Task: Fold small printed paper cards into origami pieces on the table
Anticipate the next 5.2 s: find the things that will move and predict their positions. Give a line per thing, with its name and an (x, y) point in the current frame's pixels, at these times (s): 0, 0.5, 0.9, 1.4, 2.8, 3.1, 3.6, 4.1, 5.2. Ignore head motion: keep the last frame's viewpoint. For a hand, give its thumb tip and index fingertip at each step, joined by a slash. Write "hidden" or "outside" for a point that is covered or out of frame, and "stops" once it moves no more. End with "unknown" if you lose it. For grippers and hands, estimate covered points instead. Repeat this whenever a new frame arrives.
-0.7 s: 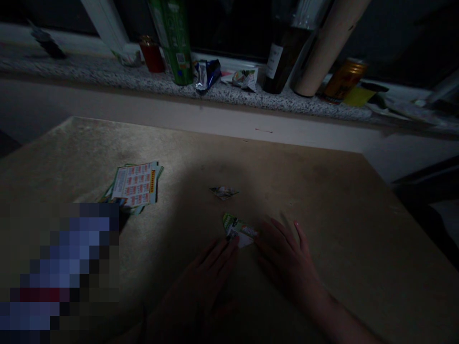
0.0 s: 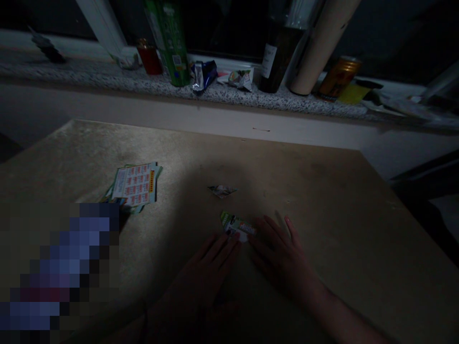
green and white folded paper card: (237, 227) (237, 227) (237, 228) (236, 227) (242, 240) (243, 240) (243, 240) (243, 240) (240, 244)
left hand: (239, 302)/(243, 246) (240, 303)/(243, 246) (238, 301)/(243, 246) (237, 292)/(242, 243) (234, 263)/(242, 240) (236, 260)/(241, 246) (243, 254)/(242, 241) (244, 254)/(241, 242) (242, 237)/(239, 235)
right hand: (256, 254)/(248, 238) (259, 249)/(253, 238) (259, 250)/(252, 236) (258, 263)/(247, 247) (252, 255)/(247, 242) (251, 256)/(246, 243) (255, 253)/(251, 246) (255, 255)/(251, 252) (245, 240)/(243, 237)

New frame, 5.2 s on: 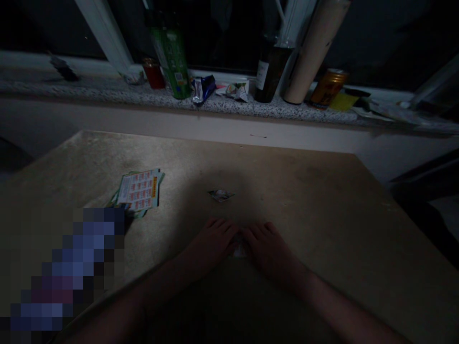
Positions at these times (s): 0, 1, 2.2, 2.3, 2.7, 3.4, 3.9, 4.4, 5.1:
left hand: (240, 240)/(238, 237) (242, 306)/(240, 253) (250, 310)/(240, 251) (250, 311)/(240, 251) (249, 311)/(243, 251) (247, 311)/(243, 250) (249, 307)/(247, 250) (245, 283)/(247, 246) (246, 304)/(245, 248)
right hand: (244, 242)/(242, 239) (241, 245)/(239, 239) (252, 277)/(245, 251) (253, 274)/(244, 249) (260, 268)/(250, 251) (266, 264)/(258, 253) (266, 263)/(257, 253) (258, 288)/(246, 251) (258, 281)/(244, 250)

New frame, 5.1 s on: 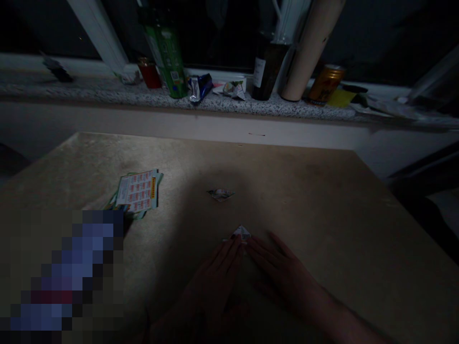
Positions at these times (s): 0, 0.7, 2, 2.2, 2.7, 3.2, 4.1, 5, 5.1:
green and white folded paper card: (241, 237) (248, 243) (240, 247) (241, 239) (238, 239) (234, 233) (237, 236) (238, 244) (239, 244)
left hand: (248, 302)/(245, 247) (238, 275)/(246, 245) (231, 248)/(228, 241) (224, 240)/(218, 218) (248, 241)/(253, 242) (244, 239)/(245, 238) (245, 243)/(246, 248) (248, 245)/(248, 265) (248, 245)/(248, 264)
right hand: (260, 279)/(244, 249) (263, 258)/(255, 239) (253, 248)/(255, 250) (260, 239)/(257, 241) (269, 252)/(253, 251) (260, 246)/(250, 244) (250, 248)/(240, 251) (253, 239)/(254, 257) (254, 237)/(258, 261)

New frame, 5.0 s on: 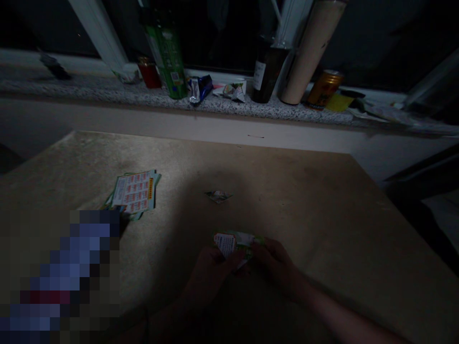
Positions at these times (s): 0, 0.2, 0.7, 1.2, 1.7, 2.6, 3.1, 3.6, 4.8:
green and white folded paper card: (236, 247) (236, 247) (240, 249) (240, 250) (241, 248) (243, 248) (249, 245) (252, 246) (256, 242)
left hand: (246, 248)/(245, 268) (245, 248)/(246, 267) (244, 244)/(247, 256) (244, 249)/(245, 260) unknown
right hand: (251, 242)/(251, 260) (252, 240)/(256, 264) (257, 239)/(255, 264) (259, 239)/(250, 251) (261, 242)/(253, 255) (243, 250)/(237, 256) (243, 247)/(238, 241) (240, 247)/(236, 241) (247, 243)/(242, 238)

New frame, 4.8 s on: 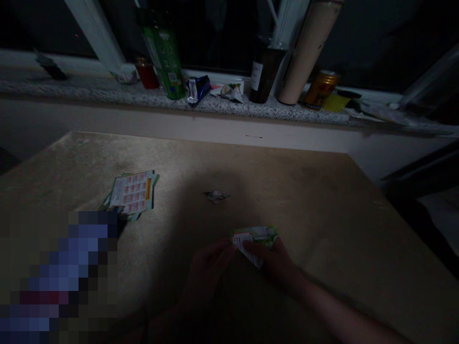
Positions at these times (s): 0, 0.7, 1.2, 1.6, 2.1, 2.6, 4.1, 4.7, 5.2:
green and white folded paper card: (254, 242) (250, 251) (249, 252) (251, 250) (249, 250) (250, 253) (249, 250) (237, 245) (234, 254)
left hand: (236, 246)/(242, 242) (230, 254)/(229, 244) (230, 253)/(230, 250) (237, 250)/(243, 253) (235, 252)/(236, 263) (233, 248)/(233, 257) (235, 255)/(238, 246) (223, 240)/(227, 239) (239, 251)/(242, 253)
right hand: (245, 243)/(241, 238) (240, 254)/(234, 250) (239, 254)/(232, 251) (240, 254)/(233, 250) (239, 254)/(230, 250) (240, 258)/(232, 253) (241, 255)/(235, 249) (255, 239)/(239, 236) (244, 250)/(234, 251)

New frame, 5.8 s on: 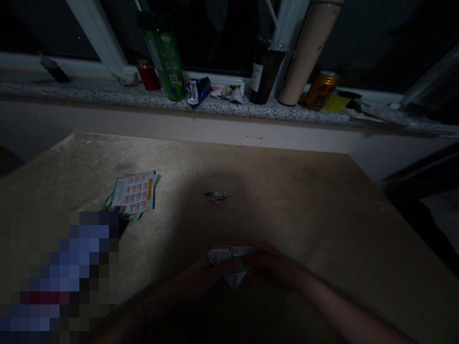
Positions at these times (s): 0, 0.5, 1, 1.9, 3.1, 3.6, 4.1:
green and white folded paper card: (232, 263) (234, 265) (238, 270) (238, 260) (240, 245) (240, 248) (240, 250)
left hand: (240, 261)/(245, 268) (228, 256)/(242, 259) (238, 261)/(242, 275) (228, 240)/(229, 257) (234, 236)/(237, 246) (236, 239)/(240, 242) (233, 238)/(237, 249)
right hand: (243, 261)/(227, 251) (244, 262)/(228, 251) (246, 262)/(233, 258) (246, 252)/(234, 253) (247, 235)/(245, 248) (248, 234)/(250, 248) (246, 238)/(250, 248)

